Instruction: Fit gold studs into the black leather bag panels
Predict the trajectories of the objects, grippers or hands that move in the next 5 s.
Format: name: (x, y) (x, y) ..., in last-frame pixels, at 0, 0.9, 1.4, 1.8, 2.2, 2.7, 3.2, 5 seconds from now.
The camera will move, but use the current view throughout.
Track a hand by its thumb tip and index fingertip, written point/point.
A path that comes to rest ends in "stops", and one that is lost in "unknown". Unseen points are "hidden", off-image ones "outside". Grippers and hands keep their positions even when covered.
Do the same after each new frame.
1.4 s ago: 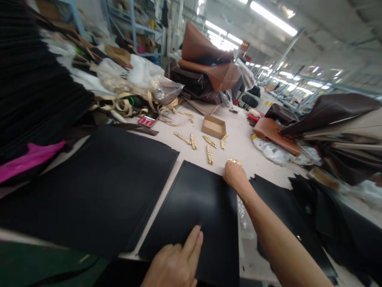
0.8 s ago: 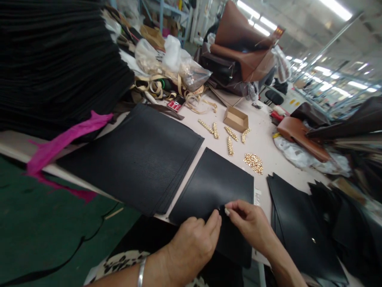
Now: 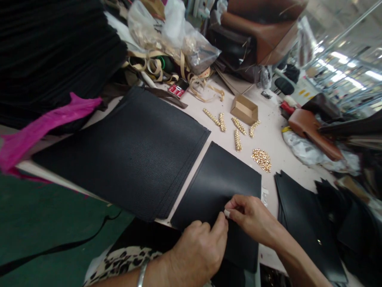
black leather panel: (221, 194) (219, 192) (307, 223) stops
black leather panel: (131, 151) (131, 151) (131, 151) (131, 151) (131, 151) (120, 196) (129, 193) (227, 200)
handful of gold studs: hidden hidden (225, 241) (180, 242) (123, 243) (48, 249) hidden hidden
gold stud: hidden (216, 201) (316, 237) stops
gold stud: hidden hidden hidden hidden (168, 192) (144, 185) (127, 190) hidden
left hand: (218, 240)/(227, 223) (220, 243)/(230, 244) (232, 252)/(239, 246) outside (139, 250)/(161, 237) (84, 220)/(101, 202) (87, 217)/(111, 196) (216, 226)/(226, 213)
right hand: (230, 211)/(227, 215) (260, 211)/(257, 199) (348, 229)/(342, 217) (222, 269)/(200, 274) (172, 194)/(168, 193) (148, 184)/(142, 186) (123, 190)/(127, 191) (275, 169)/(269, 168)

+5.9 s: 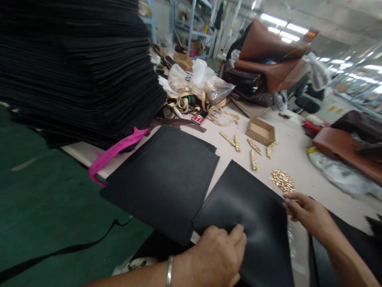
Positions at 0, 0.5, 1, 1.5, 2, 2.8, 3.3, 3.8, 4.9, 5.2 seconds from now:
black leather panel: (248, 219) (246, 214) (244, 212) (241, 208) (239, 206) (248, 213) (288, 237) (353, 274) stops
handful of gold studs: hidden hidden hidden hidden hidden hidden (245, 256) (232, 263) (201, 238) hidden
gold stud: hidden hidden hidden hidden hidden (240, 223) (296, 256) outside stops
gold stud: hidden hidden hidden hidden hidden hidden hidden hidden (205, 237) (209, 244)
left hand: (242, 274)/(246, 240) (241, 269)/(247, 242) (242, 269)/(247, 242) (239, 264)/(246, 243) (239, 259)/(246, 244) (233, 245)/(249, 248) (253, 267)/(258, 264) (242, 273)/outside (208, 244)/(213, 252) (206, 245)/(206, 264)
right hand: (285, 200)/(286, 199) (250, 230)/(248, 231) (248, 230)/(248, 231) (246, 230)/(244, 234) (248, 230)/(247, 233) (282, 233)/(284, 218) unknown

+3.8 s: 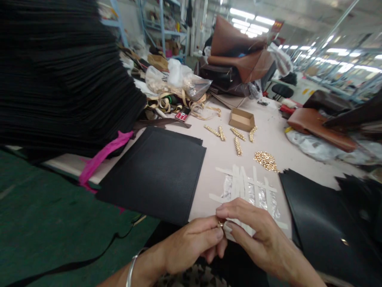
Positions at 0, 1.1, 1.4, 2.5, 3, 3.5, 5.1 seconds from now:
black leather panel: (158, 175) (158, 175) (158, 175) (158, 175) (158, 175) (160, 183) (229, 186)
handful of gold studs: (219, 226) (194, 215) hidden hidden (131, 232) (113, 226) hidden
gold stud: hidden (197, 214) (201, 219) hidden (162, 201) (162, 180) hidden
left hand: (226, 229)/(224, 252) (200, 218)/(205, 224) (199, 220)/(200, 234) (173, 218)/(169, 241) (142, 213)/(155, 222) (133, 206)/(139, 197) (216, 211)/(235, 194)
right hand: (231, 226)/(216, 220) (209, 217)/(194, 214) (208, 220)/(203, 226) (183, 223)/(186, 231) (167, 202)/(163, 203) (159, 180)/(164, 182) (248, 183)/(243, 174)

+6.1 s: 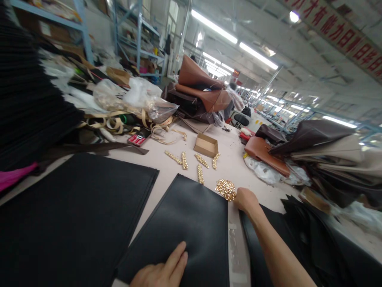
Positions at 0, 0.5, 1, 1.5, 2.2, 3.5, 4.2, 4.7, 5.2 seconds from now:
black leather panel: (186, 242) (187, 244) (190, 242) (184, 236) (184, 232) hidden (278, 260) stops
black leather panel: (69, 223) (69, 223) (69, 223) (69, 223) (69, 223) (69, 223) (69, 223) (69, 223) outside
gold stud: hidden hidden hidden hidden hidden hidden hidden (84, 233) outside
right hand: (232, 196)/(237, 197) (240, 204)/(238, 201) (226, 221)/(226, 215) (189, 251)/(187, 250) (188, 250)/(189, 244) unknown

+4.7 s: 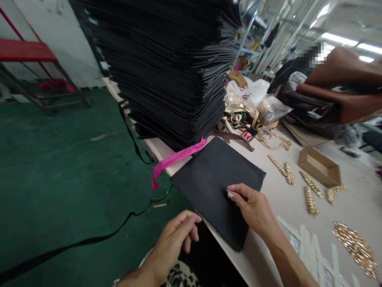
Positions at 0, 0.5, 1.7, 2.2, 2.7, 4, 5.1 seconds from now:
black leather panel: (218, 187) (207, 209) (310, 251) (298, 248) (288, 246) (284, 245) (285, 242)
gold stud: (228, 191) (212, 209) hidden hidden hidden hidden (308, 262)
right hand: (230, 193)/(227, 192) (216, 211)/(214, 213) unknown

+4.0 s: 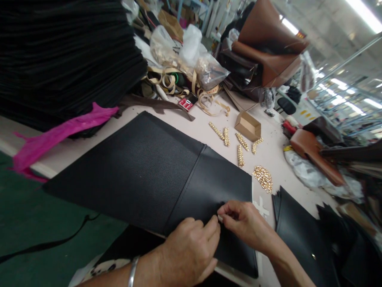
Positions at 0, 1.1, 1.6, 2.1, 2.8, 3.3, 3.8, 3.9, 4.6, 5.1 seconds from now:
black leather panel: (215, 203) (216, 200) (244, 221) (311, 240) (311, 240) (311, 240) (311, 240) hidden hidden hidden
handful of gold studs: hidden hidden (213, 249) (213, 262) hidden hidden hidden hidden hidden hidden
gold stud: hidden (223, 215) (260, 240) (279, 258) outside hidden hidden hidden hidden hidden
gold stud: hidden hidden hidden hidden (186, 241) hidden hidden hidden hidden (122, 202)
left hand: (219, 261)/(221, 228) (208, 244)/(217, 238) (210, 254)/(232, 237) (211, 265)/(221, 224) (191, 244)/(197, 220) unknown
right hand: (223, 217)/(217, 220) (230, 208)/(233, 202) (285, 226)/(277, 213) unknown

